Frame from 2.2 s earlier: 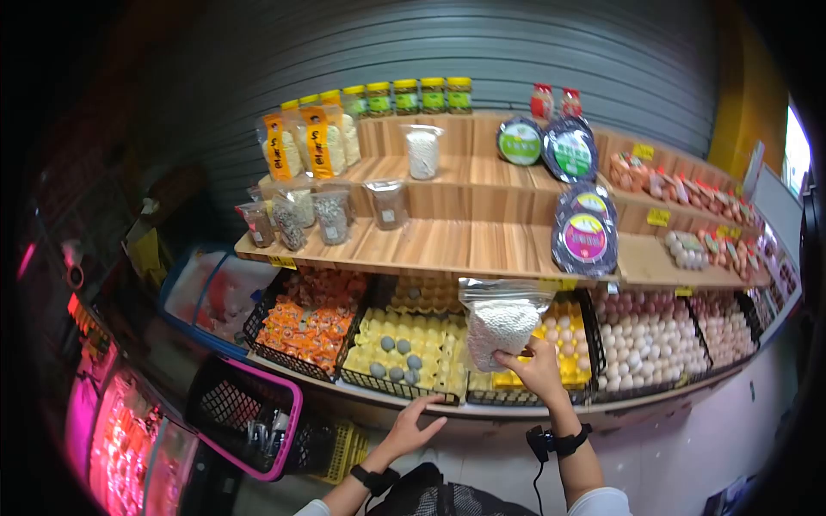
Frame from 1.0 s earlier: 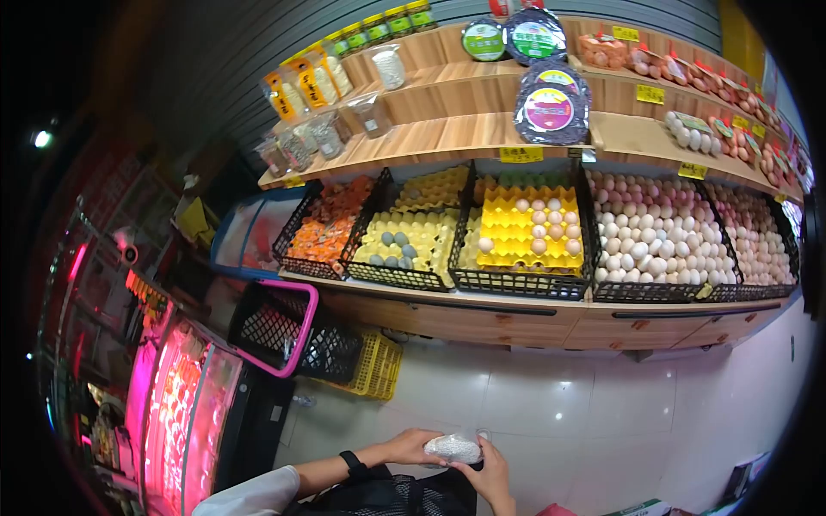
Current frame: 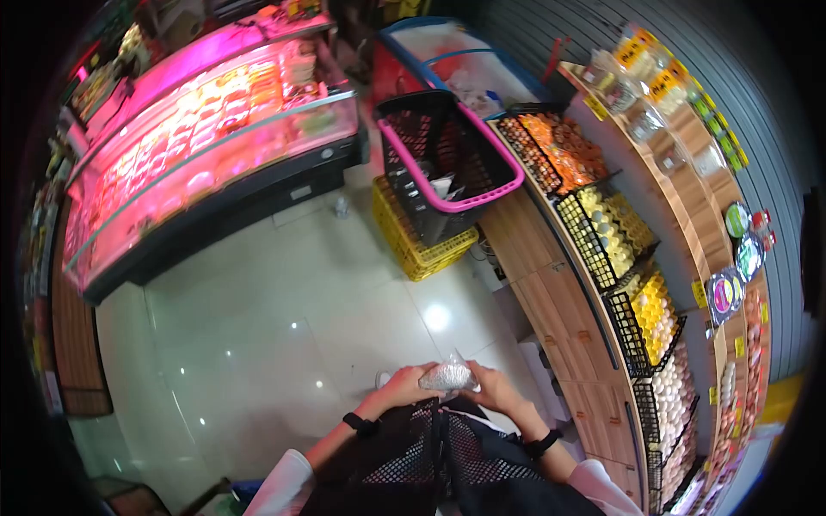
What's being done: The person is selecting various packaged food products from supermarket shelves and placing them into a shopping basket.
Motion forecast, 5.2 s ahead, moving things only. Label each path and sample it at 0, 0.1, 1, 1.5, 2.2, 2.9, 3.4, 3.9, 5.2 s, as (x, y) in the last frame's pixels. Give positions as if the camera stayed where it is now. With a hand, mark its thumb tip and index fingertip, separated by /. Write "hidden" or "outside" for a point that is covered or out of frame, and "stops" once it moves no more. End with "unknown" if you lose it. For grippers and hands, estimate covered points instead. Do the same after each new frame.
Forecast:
clear pouch of white grains: (448, 377) (454, 361) (422, 246) (470, 166) (439, 141) (430, 166) (434, 148) stops
left hand: (443, 393)/(441, 363) (450, 381)/(445, 352) (416, 267)/(414, 248) (432, 168)/(432, 152) (293, 205)/(292, 208) (305, 178)/(311, 179) (335, 166)/(339, 169) (383, 190)/(381, 191) (461, 245)/(459, 246)
right hand: (458, 390)/(465, 362) (466, 377)/(468, 346) (433, 258)/(431, 236) (479, 165)/(481, 173) (441, 139)/(449, 150) (428, 170)/(432, 175) (431, 141)/(440, 141) (383, 299)/(391, 304) (451, 368)/(456, 365)

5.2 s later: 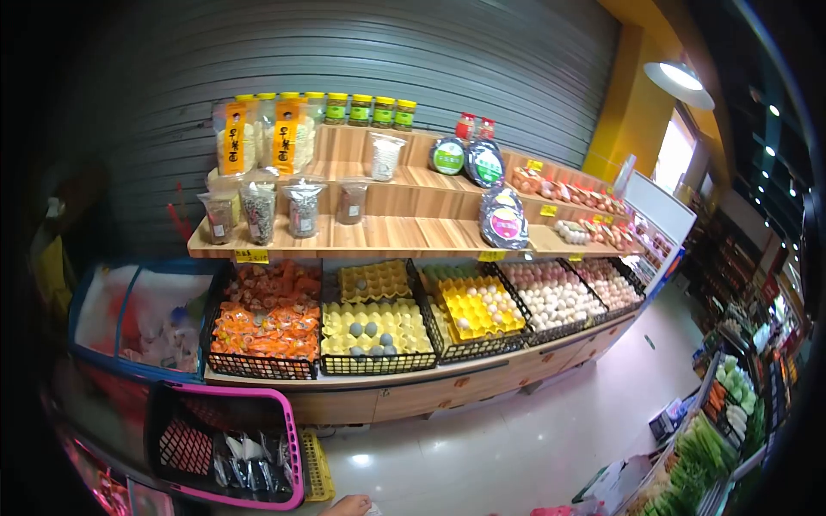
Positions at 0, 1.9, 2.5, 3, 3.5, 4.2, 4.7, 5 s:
clear pouch of white grains: (383, 156) (383, 156) (383, 156) (406, 160) (467, 324) (542, 388) (524, 493) outside

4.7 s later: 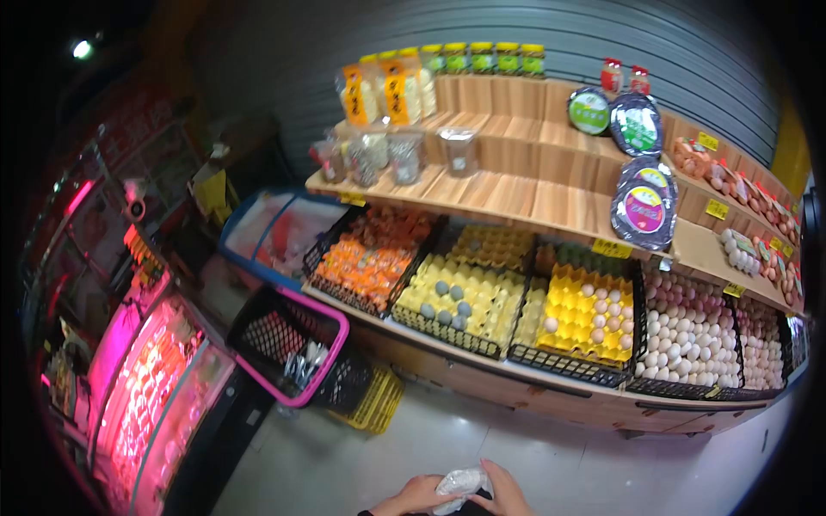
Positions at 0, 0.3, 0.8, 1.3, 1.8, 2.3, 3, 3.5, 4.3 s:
clear pouch of white grains: (461, 485) (406, 496) (301, 506) (279, 502) (246, 425) (267, 397) (297, 305) (323, 324) (318, 318)
left hand: (460, 494)/(454, 484) (410, 510)/(403, 498) outside/(312, 501) (293, 514)/(292, 503) (251, 439)/(250, 427) (263, 410)/(276, 393) (240, 428)/(243, 430) (227, 419)/(231, 422) (234, 409)/(237, 412)
right hand: (471, 490)/(482, 459) (419, 502)/(415, 471) (317, 510)/(306, 491) (294, 507)/(274, 490) (254, 435)/(248, 416) (267, 404)/(279, 400) (301, 307)/(310, 308) (325, 326)/(333, 329) (308, 342)/(315, 344)

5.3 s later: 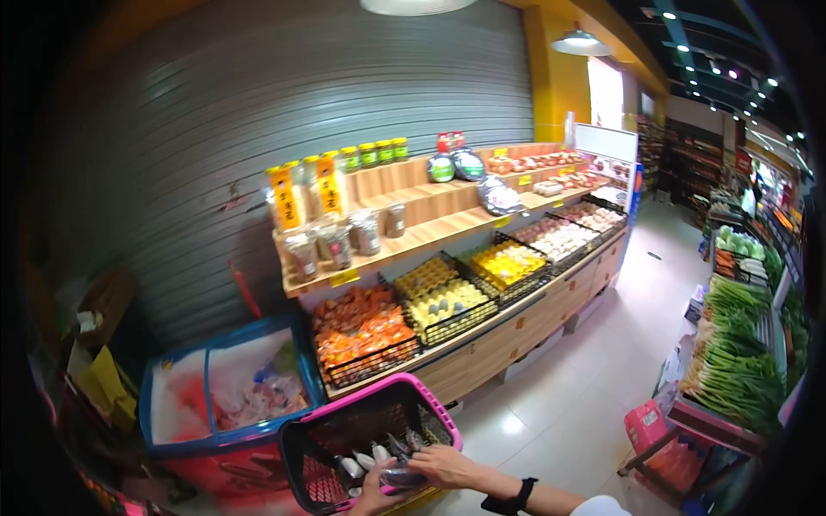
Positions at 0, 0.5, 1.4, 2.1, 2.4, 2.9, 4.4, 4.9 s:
clear pouch of black beans: (403, 476) (558, 500) (547, 410) (500, 407) (535, 363) (583, 343) (414, 225) (415, 222)
left hand: (415, 492)/(401, 464) outside/(547, 497) (554, 427)/(549, 409) (512, 416)/(497, 409) (554, 361)/(537, 355) (586, 351)/(576, 344) (469, 323)/(461, 321) (477, 337)/(468, 337)
right hand: (424, 476)/(414, 469) (583, 502)/(591, 484) (553, 413)/(556, 394) (514, 405)/(501, 389) (544, 367)/(533, 359) (591, 345)/(581, 336) (418, 221)/(418, 215) (435, 218)/(437, 197)

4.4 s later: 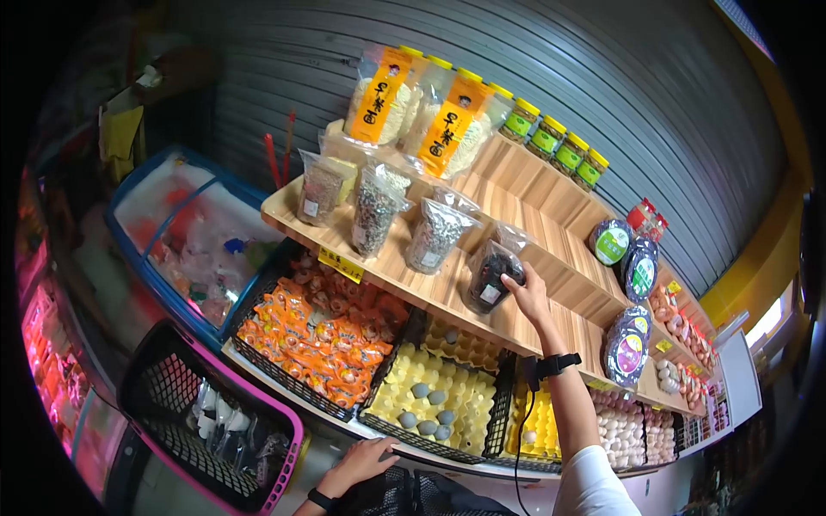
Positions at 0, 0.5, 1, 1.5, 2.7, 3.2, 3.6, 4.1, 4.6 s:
clear pouch of fine black grains: hidden hidden hidden hidden hidden (242, 461) (242, 461) (242, 461) (229, 449)
left hand: (398, 458)/(397, 443) (388, 475)/(384, 461) outside outside unknown
right hand: (505, 277)/(514, 268) (526, 303)/(561, 277) outside/(513, 508) outside outside outside outside (215, 488)/(227, 485) (207, 439)/(224, 445)

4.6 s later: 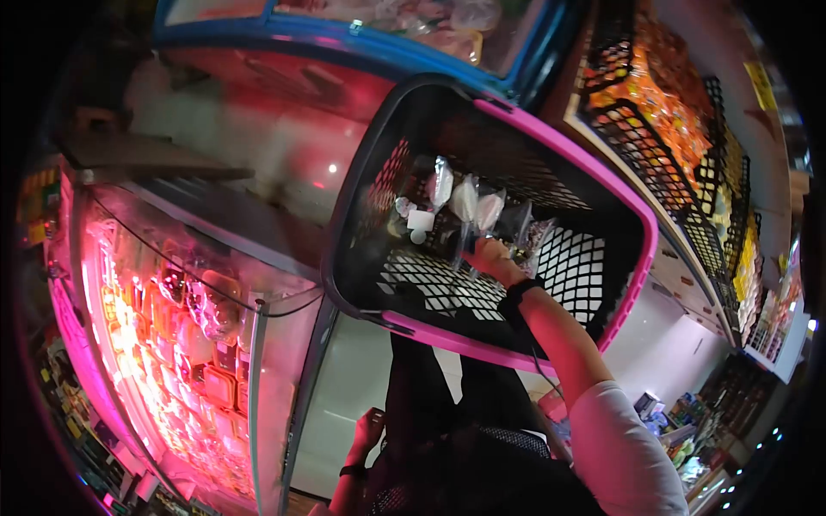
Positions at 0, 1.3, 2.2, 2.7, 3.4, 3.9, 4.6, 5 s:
clear pouch of fine black grains: (481, 254) (543, 361) (618, 463) (623, 439) (728, 355) hidden hidden hidden
left hand: (383, 417)/(383, 415) (500, 373)/(544, 319) (601, 470)/(612, 449) (611, 453)/(618, 433) (716, 366)/(723, 335) (687, 322)/(687, 304) (717, 307)/(713, 294) (704, 331)/(700, 320)
right hand: (459, 254)/(478, 253) (572, 388)/(571, 374) (606, 467)/(627, 465) (608, 443)/(624, 435) (719, 360)/(729, 348) unknown

